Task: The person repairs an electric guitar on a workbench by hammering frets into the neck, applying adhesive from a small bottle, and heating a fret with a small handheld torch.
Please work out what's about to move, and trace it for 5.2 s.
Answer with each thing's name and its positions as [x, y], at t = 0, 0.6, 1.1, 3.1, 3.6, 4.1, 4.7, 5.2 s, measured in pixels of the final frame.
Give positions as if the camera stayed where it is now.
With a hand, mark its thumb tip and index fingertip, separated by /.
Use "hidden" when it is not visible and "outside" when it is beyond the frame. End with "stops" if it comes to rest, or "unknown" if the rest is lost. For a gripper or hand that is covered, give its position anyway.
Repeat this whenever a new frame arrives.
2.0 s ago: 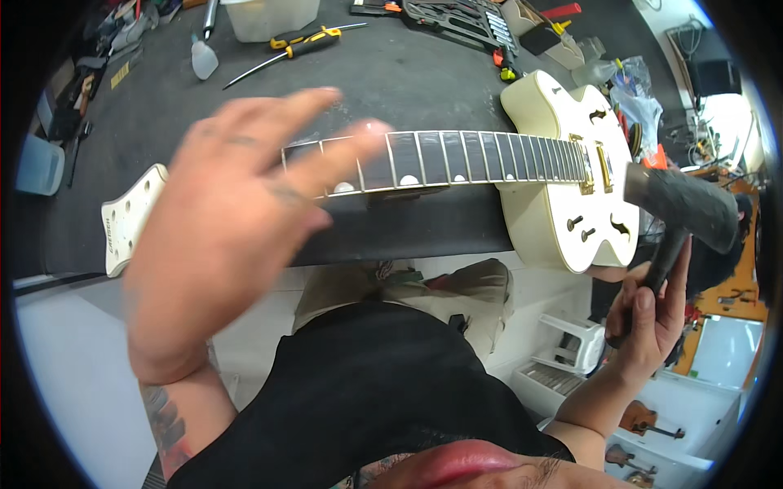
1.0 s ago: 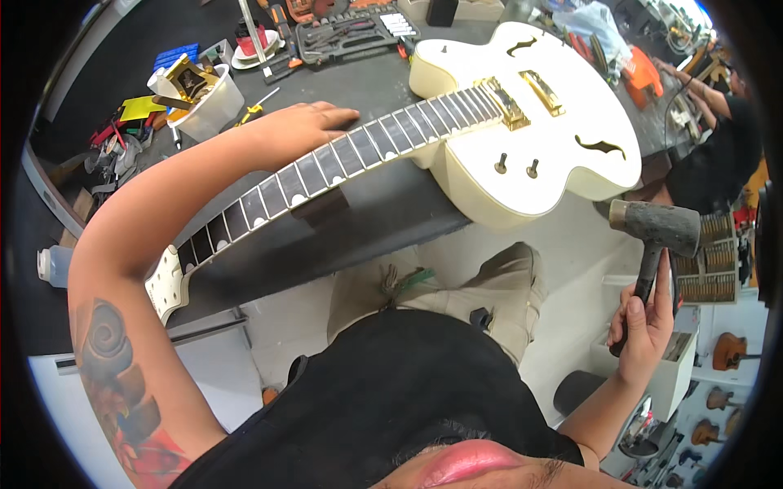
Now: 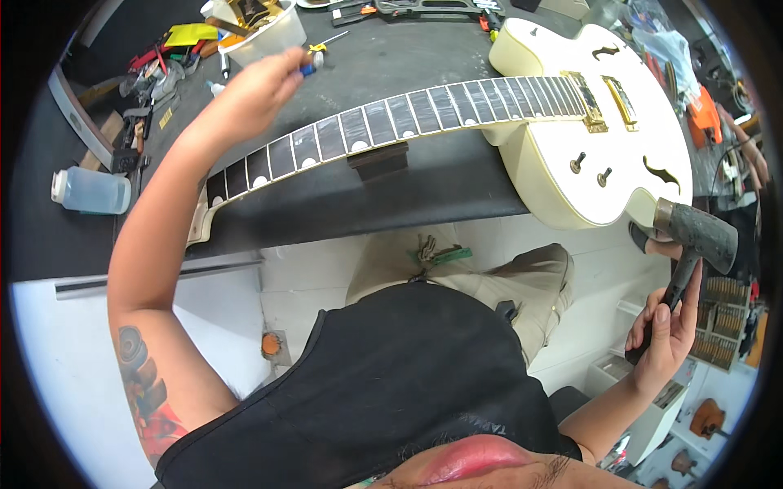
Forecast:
black hammer: [688, 262] [613, 128] [476, 81] [462, 47] [438, 63] [457, 22] [431, 19] [428, 58]
blue-handled metal fret setter: [310, 66] [353, 129] [364, 135] [353, 125] [349, 123] [349, 112] [346, 105] [343, 109]
left hand: [302, 79]/[306, 65] [324, 142]/[335, 112] [330, 152]/[348, 123] [335, 144]/[340, 118] [332, 139]/[333, 118] [325, 133]/[325, 108] [327, 127]/[328, 102] [329, 124]/[330, 101]
right hand: [667, 301]/[694, 261] [620, 209]/[636, 127] [510, 177]/[477, 69] [517, 128]/[506, 15] [481, 144]/[451, 52] [486, 108]/[476, 8] [465, 101]/[441, 16] [464, 118]/[442, 40]

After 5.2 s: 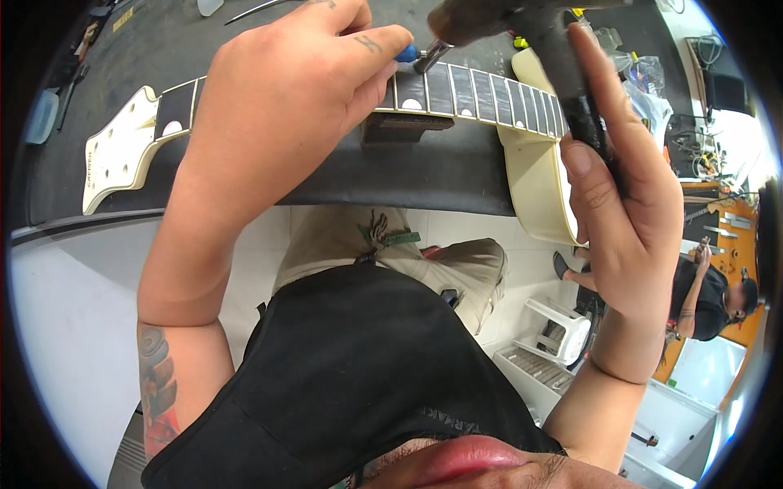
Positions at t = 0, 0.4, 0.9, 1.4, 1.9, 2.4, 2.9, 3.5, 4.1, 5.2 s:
black hammer: [559, 64] [631, 68] [572, 77] [598, 87] [566, 115] [593, 128] [641, 106] [385, 204] [289, 144] [340, 172]
blue-handled metal fret setter: [416, 54] [426, 61] [421, 62] [423, 68] [422, 81] [429, 97] [405, 52] [136, 46] hidden hidden
small glue bottle with blue nozzle: [209, 6] [209, 6] [209, 6] [209, 6] [209, 6] [209, 6] [209, 6] [209, 6] outside [456, 40]
left hand: [386, 64]/[401, 37] [384, 72]/[398, 43] [381, 74]/[394, 48] [383, 78]/[402, 49] [378, 87]/[407, 60] [381, 99]/[418, 70] [340, 66]/[373, 40] [130, 49]/[139, 35] outside [351, 19]/outside
right hand: [572, 139]/[576, 56] [600, 146]/[619, 63] [594, 160]/[612, 59] [587, 170]/[606, 90] [583, 182]/[609, 97] [575, 205]/[607, 110] [617, 189]/[658, 107] [447, 235]/[422, 204] [331, 196]/[318, 146] [456, 156]/[456, 114]

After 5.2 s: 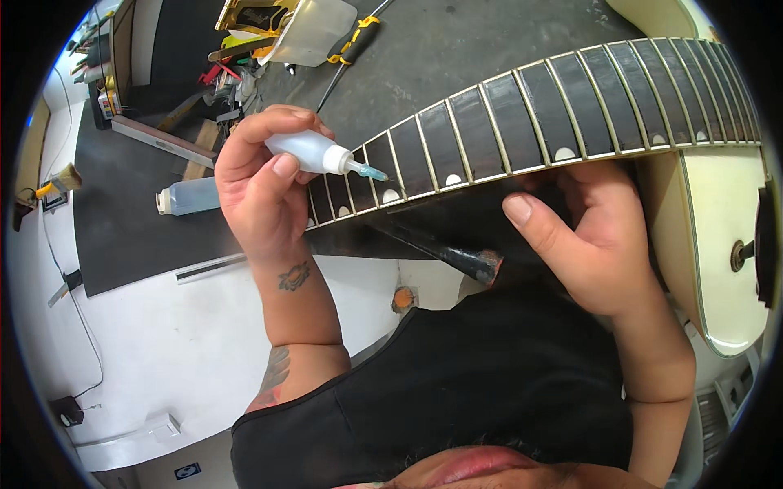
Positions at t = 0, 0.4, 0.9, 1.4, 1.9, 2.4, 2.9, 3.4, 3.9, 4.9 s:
small glue bottle with blue nozzle: [313, 153] [321, 159] [320, 156] [320, 158] [226, 125] [208, 136] [213, 137] [216, 136] [219, 132] [265, 71]
left hand: [287, 164]/[297, 118] [293, 166]/[305, 122] [292, 159]/[305, 121] [292, 160]/[304, 123] [231, 144]/[241, 97] [230, 138]/[233, 102] [239, 130]/[244, 95] [239, 127]/[246, 90] [242, 124]/[248, 87] [290, 68]/[318, 30]

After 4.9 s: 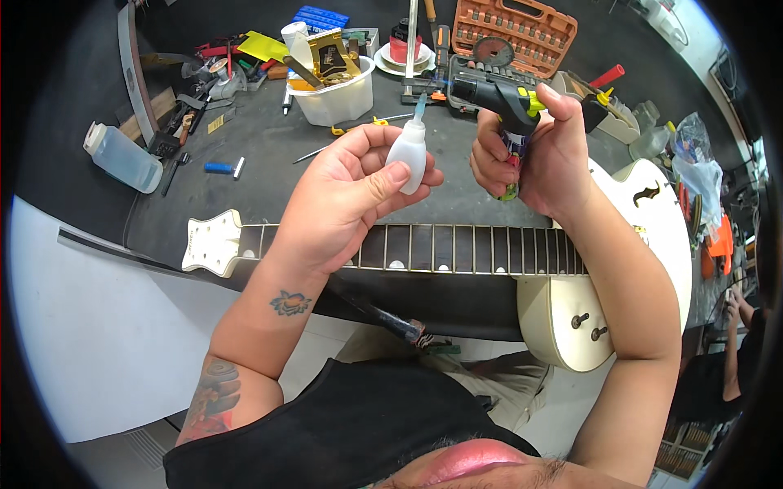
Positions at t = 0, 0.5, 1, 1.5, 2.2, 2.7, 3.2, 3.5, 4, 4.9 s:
small glue bottle with blue nozzle: [407, 154] [407, 154] [405, 153] [402, 154] [404, 152] [405, 152] [350, 145] [338, 171] [363, 192] [359, 203]
black and green handheld torch: [511, 125] [510, 125] [508, 125] [507, 123] [506, 124] [506, 124] [537, 122] [527, 140] [527, 151] hidden

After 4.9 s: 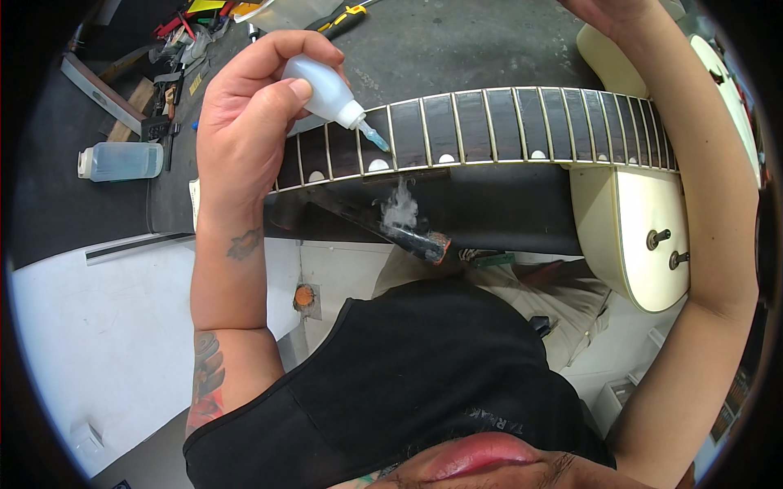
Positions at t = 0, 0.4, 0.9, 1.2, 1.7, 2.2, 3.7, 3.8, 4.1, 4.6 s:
small glue bottle with blue nozzle: [323, 92] [330, 83] [330, 79] [330, 78] [324, 73] [327, 74] [309, 56] [309, 56] [309, 55] [316, 62]
left hand: [297, 90]/[331, 54] [302, 82]/[339, 42] [303, 78]/[340, 40] [301, 75]/[338, 37] [293, 66]/[332, 31] [297, 65]/[335, 31] [282, 50]/[309, 21] [283, 50]/[309, 20] [282, 50]/[307, 20] [289, 55]/[317, 24]

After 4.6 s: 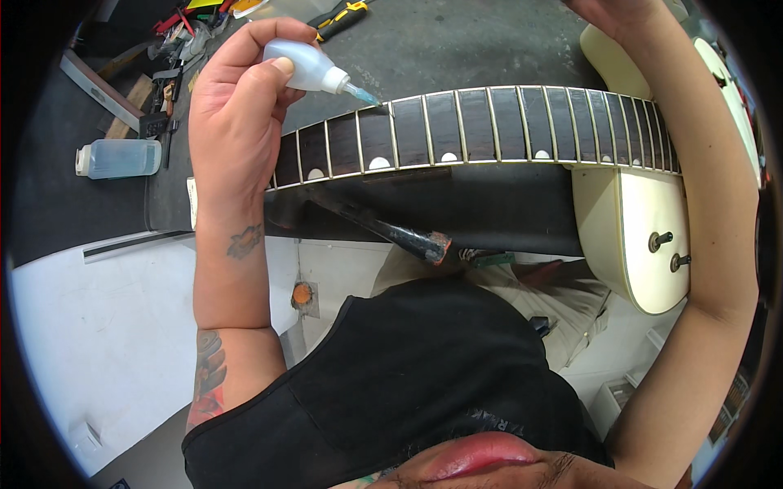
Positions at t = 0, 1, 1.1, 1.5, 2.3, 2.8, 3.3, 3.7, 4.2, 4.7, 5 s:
small glue bottle with blue nozzle: [306, 68] [294, 79] [287, 83] [308, 103] [305, 89] [299, 76] [295, 72] [290, 72] [296, 70] [294, 69] [240, 57]
left hand: [279, 62]/[305, 30] [259, 81]/[292, 38] [251, 86]/[283, 42] [280, 101]/[308, 61] [273, 89]/[300, 53] [266, 74]/[291, 42] [264, 71]/[286, 39] [258, 72]/[281, 39] [260, 73]/[283, 38] [260, 68]/[282, 37] [220, 72]/[241, 37]

